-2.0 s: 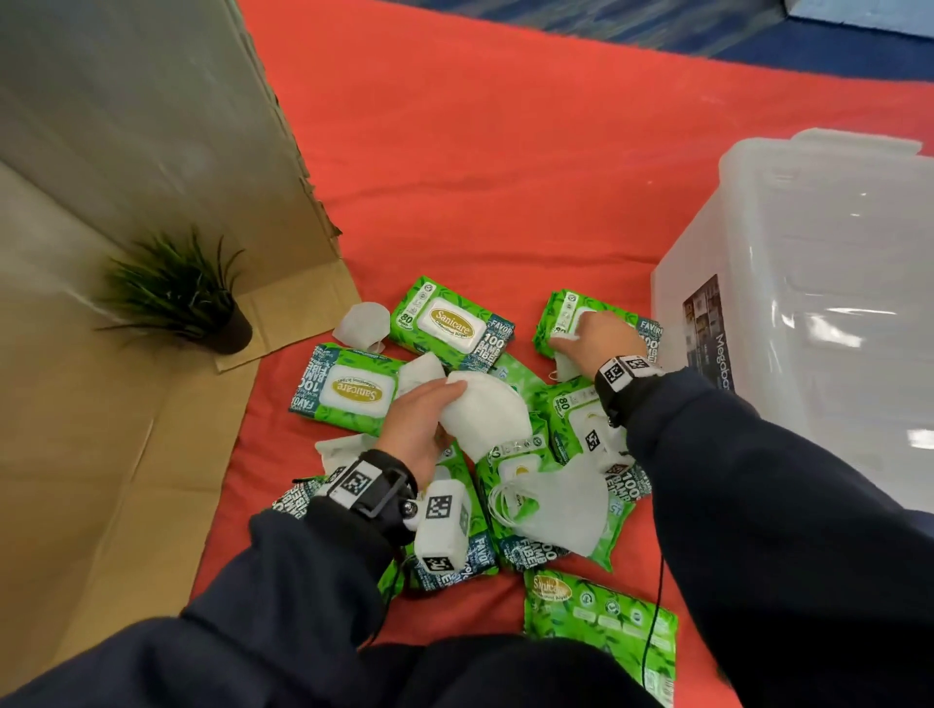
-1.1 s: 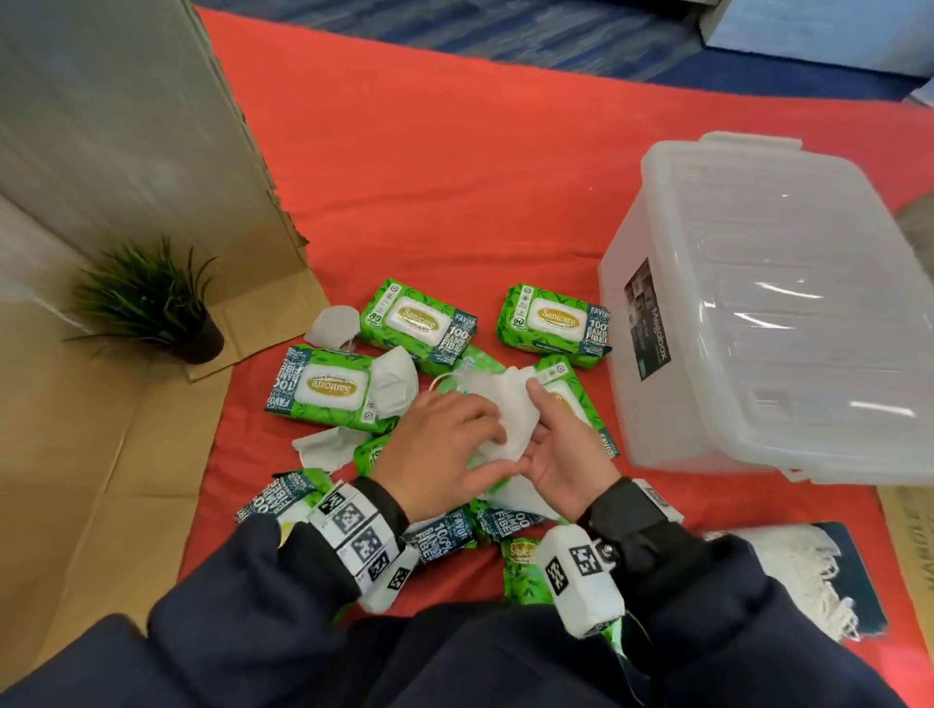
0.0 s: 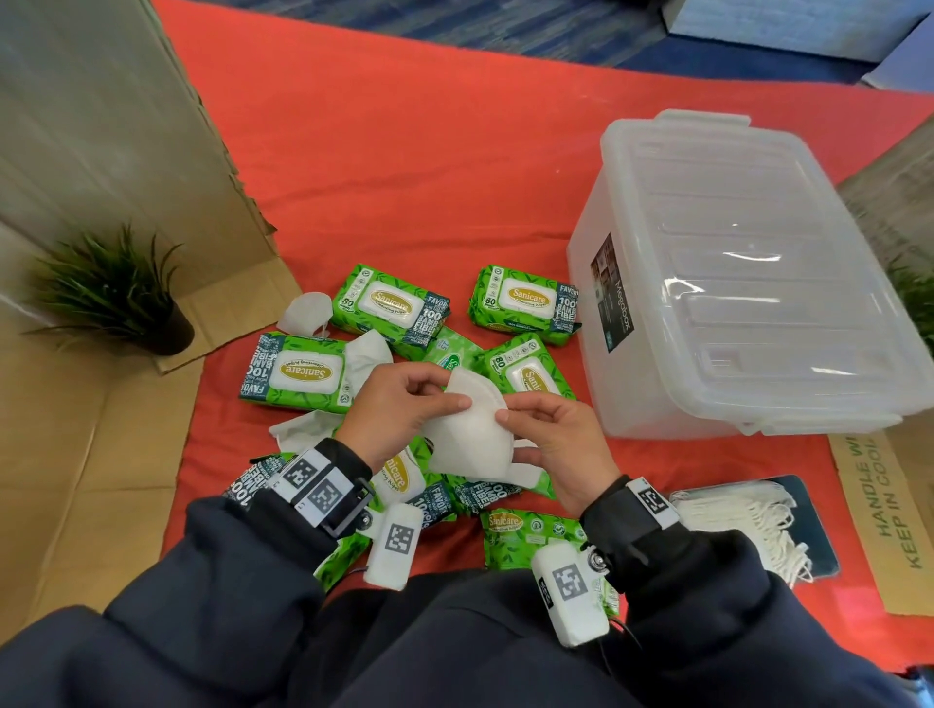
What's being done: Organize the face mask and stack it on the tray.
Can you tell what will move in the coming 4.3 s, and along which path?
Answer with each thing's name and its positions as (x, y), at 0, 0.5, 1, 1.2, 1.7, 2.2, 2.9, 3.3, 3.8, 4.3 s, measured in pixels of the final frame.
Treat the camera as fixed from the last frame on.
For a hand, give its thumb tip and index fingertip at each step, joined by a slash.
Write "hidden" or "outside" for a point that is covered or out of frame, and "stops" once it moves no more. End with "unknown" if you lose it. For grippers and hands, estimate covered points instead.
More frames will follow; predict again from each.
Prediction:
white face mask: (471, 426) (468, 428) (463, 429) (466, 431) (510, 455) (509, 444) (515, 444) (523, 449) stops
left hand: (467, 398)/(460, 387) (458, 392)/(452, 397) (457, 394)/(448, 396) (463, 400)/(454, 404) (467, 467)/(461, 457) (464, 441)/(460, 435) (496, 431)/(491, 402) (512, 439)/(512, 407) (511, 444)/(507, 408) (503, 443)/(506, 406)
right hand: (498, 414)/(497, 407) (498, 416)/(497, 418) (495, 420)/(492, 421) (499, 424)/(495, 426) (547, 467)/(549, 464) (542, 445)/(548, 443) (544, 427)/(542, 423) (532, 425)/(535, 418) (546, 440)/(536, 424) (544, 443)/(545, 423)

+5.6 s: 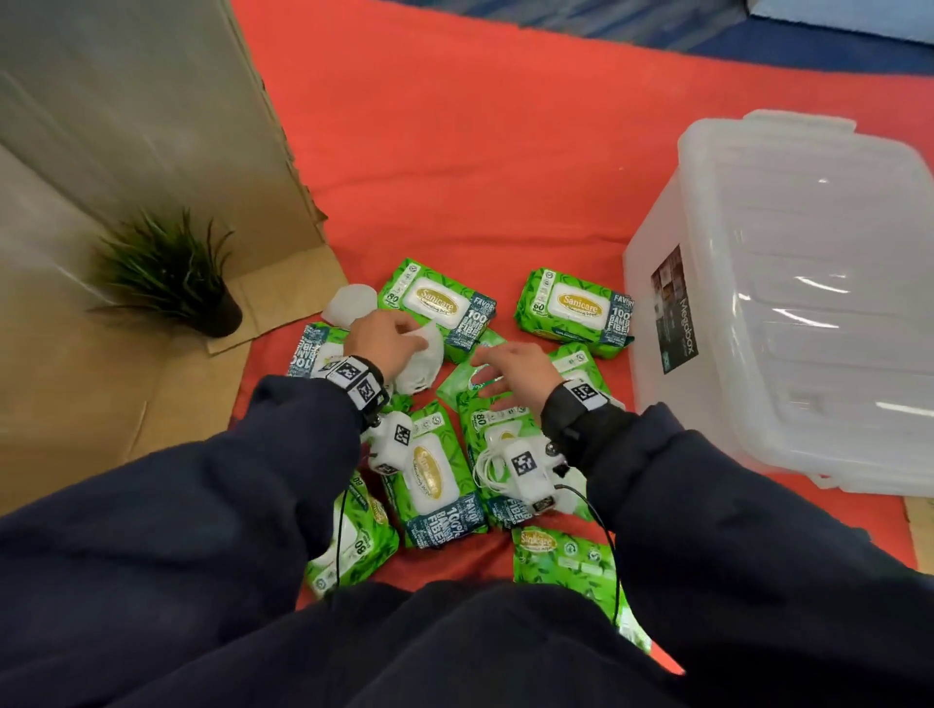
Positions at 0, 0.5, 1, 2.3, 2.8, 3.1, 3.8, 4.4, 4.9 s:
white face mask: (422, 359) (491, 389) (518, 376) (562, 363) (543, 354) (568, 360) stops
white face mask: (350, 305) (350, 305) (358, 303) (481, 371) (503, 390) (507, 387) (515, 409) (513, 423) (512, 423)
left hand: (424, 341)/(420, 337) (447, 368)/(450, 362) (365, 303)/(359, 310) (466, 375)/(466, 378) (494, 372)/(481, 375) (490, 378)/(482, 375) (499, 385)/(501, 374) (500, 394)/(498, 363) (498, 393)/(503, 375)
right hand: (478, 348)/(475, 365) (501, 368)/(521, 379) (534, 369)/(523, 360) (571, 381)/(598, 358) (543, 367)/(549, 358) (535, 370)/(527, 363) (529, 407)/(536, 392) (537, 405)/(536, 404) (538, 410)/(537, 409)

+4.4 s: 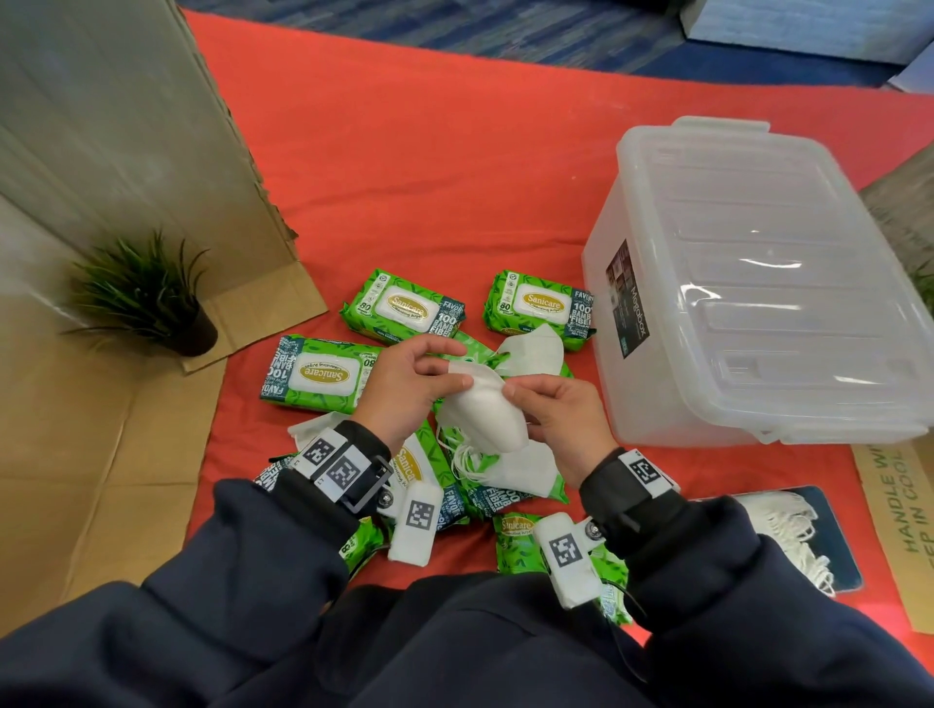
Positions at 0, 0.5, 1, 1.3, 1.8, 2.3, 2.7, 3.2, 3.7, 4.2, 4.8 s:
white face mask: (533, 352) (533, 352) (533, 352) (533, 352) (533, 352) (533, 352) (533, 352) (533, 352) (535, 358) (523, 343) (478, 382)
white face mask: (483, 409) (483, 409) (524, 432) (530, 452) (526, 452) (546, 456) (546, 459) (515, 467) stops
white face mask: (312, 431) (312, 431) (312, 431) (312, 431) (312, 431) (312, 431) (312, 431) (312, 431) (312, 431) (352, 403) (446, 389)
left hand: (468, 382)/(464, 353) (467, 382)/(470, 364) (492, 451)/(488, 431) (484, 453)/(481, 438) (490, 447)/(476, 424) (520, 497)/(543, 445) (531, 512)/(536, 450) (408, 403)/(405, 401) (293, 423)/(282, 431) (342, 396)/(344, 406) (427, 393)/(443, 394)
right hand: (505, 390)/(503, 389) (506, 395)/(504, 395) (553, 418)/(555, 412) (558, 453)/(560, 448) (557, 445)/(562, 443) (560, 440)/(553, 436) (549, 448)/(548, 434) (549, 421)/(558, 419) (547, 353)/(559, 349) (533, 345)/(538, 338) (488, 373)/(485, 352)

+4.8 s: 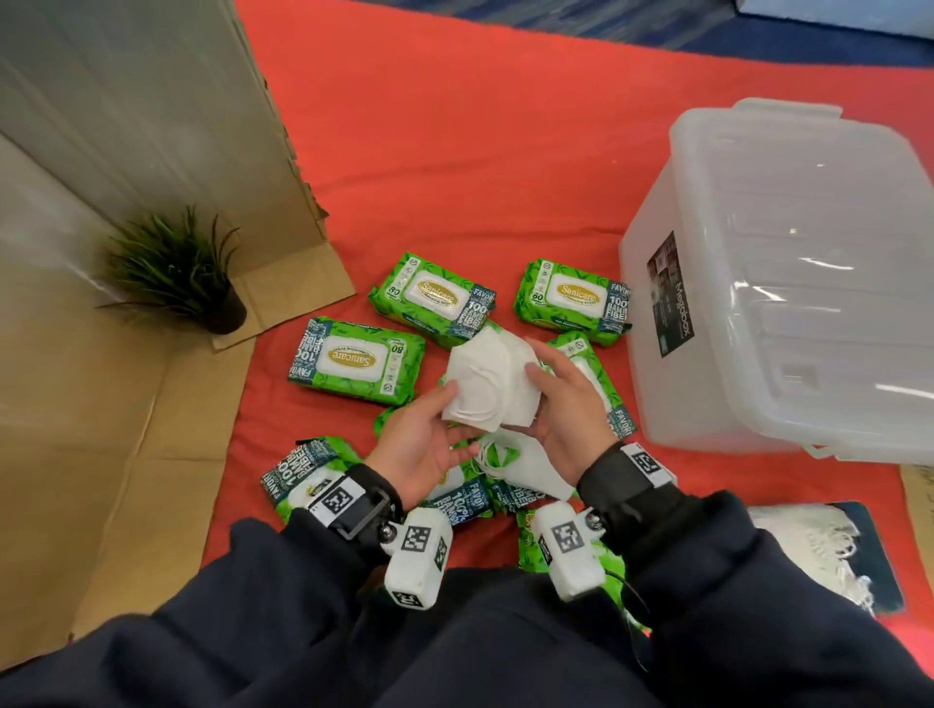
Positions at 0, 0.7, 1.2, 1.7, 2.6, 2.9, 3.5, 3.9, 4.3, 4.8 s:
white face mask: (511, 377) (521, 400) (528, 414) (515, 416) (519, 422) (524, 425) (546, 442) (550, 451) (547, 452) (542, 453)
white face mask: (480, 384) (511, 399) (520, 413) (508, 416) (515, 422) (523, 426) (548, 445) (553, 453) stops
left hand: (459, 385)/(474, 386) (499, 397)/(492, 381) (499, 402)/(502, 390) (498, 398)/(490, 392) (490, 383)/(498, 381) (496, 382)/(506, 394) (500, 432)/(501, 417) (494, 452)/(497, 437) (501, 456)/(496, 440) (534, 453)/(519, 416)
right hand: (523, 369)/(520, 346) (517, 405)/(524, 393) (525, 408)/(516, 404) (529, 406)/(537, 411) (535, 403)/(537, 407) (544, 406)/(544, 414) (581, 449)/(585, 445) (582, 458)/(588, 456) (578, 456)/(587, 457) (551, 455)/(563, 431)

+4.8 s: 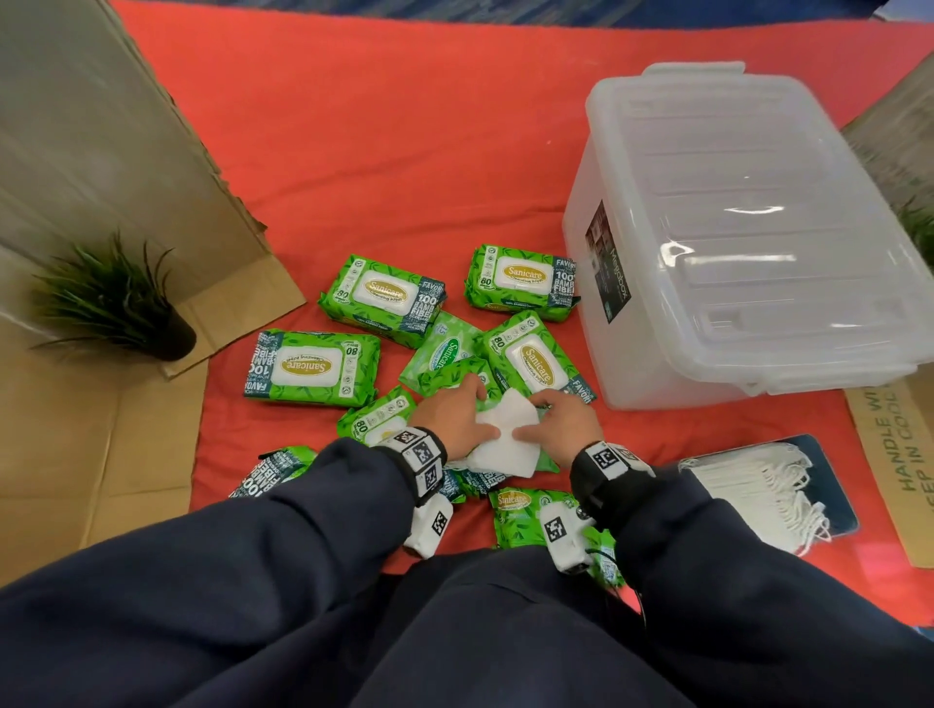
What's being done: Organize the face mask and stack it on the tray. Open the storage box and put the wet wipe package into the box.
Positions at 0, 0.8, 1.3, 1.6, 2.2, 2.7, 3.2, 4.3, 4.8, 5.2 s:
stack of white face masks: (506, 436) (540, 405) (860, 466) (882, 484) (867, 504) stops
blue tray of face masks: (766, 492) (766, 492) (766, 492) (766, 492) (766, 492) (765, 488) (740, 482) stops
clear plastic storage box: (725, 272) (725, 272) (725, 272) (725, 272) (725, 272) (725, 272) (725, 272) (738, 291) (748, 282) (744, 276)
translucent plastic box lid: (759, 219) (759, 219) (759, 219) (759, 219) (759, 219) (759, 219) (759, 219) (780, 240) (790, 234) (797, 222)
left hand: (497, 433)/(479, 400) (505, 415)/(496, 404) (815, 483)/(795, 478) (860, 510)/(865, 503) (759, 464)/(742, 449) (754, 469)/(732, 478) (671, 289)/(654, 299) (639, 100)/(598, 126) (678, 119)/(652, 83) (759, 266)/(737, 219)
right hand: (515, 433)/(524, 408) (551, 417)/(540, 406) (855, 468)/(857, 458) (862, 484)/(866, 482) (856, 465)/(848, 465) (861, 462)/(841, 472) (898, 367)/(852, 373) (905, 317)/(902, 314) (917, 314)/(906, 313) outside/(899, 327)

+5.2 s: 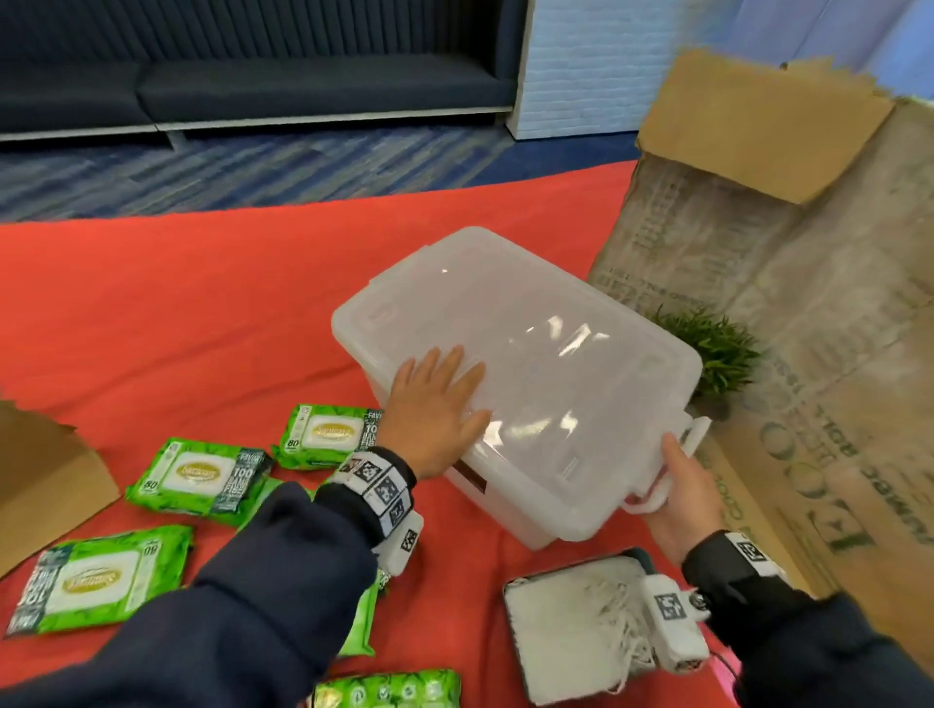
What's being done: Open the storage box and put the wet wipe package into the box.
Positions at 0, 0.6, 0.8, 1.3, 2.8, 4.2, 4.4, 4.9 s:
clear plastic storage box: (511, 409) (526, 409) (540, 399) (514, 432) (520, 420) (510, 423) stops
translucent plastic box lid: (518, 365) (533, 367) (542, 354) (523, 387) (661, 389) (554, 425) stops
green wet wipe package: (387, 691) (387, 691) (387, 691) (387, 691) hidden (243, 688) (244, 656) (291, 630)
left hand: (487, 413)/(478, 367) (536, 470)/(497, 453) (466, 451)/(468, 429) (412, 469)/(420, 448) (630, 561)/(602, 514) outside/(268, 679) (182, 679)/(249, 634) (146, 647)/(136, 652)
right hand: (662, 435)/(643, 435) (669, 347)/(668, 349) (672, 377)/(671, 378) (656, 463)/(667, 460) (701, 439)/(678, 452) (369, 629)/(355, 644) (216, 678)/(274, 604) (253, 641)/(291, 599)

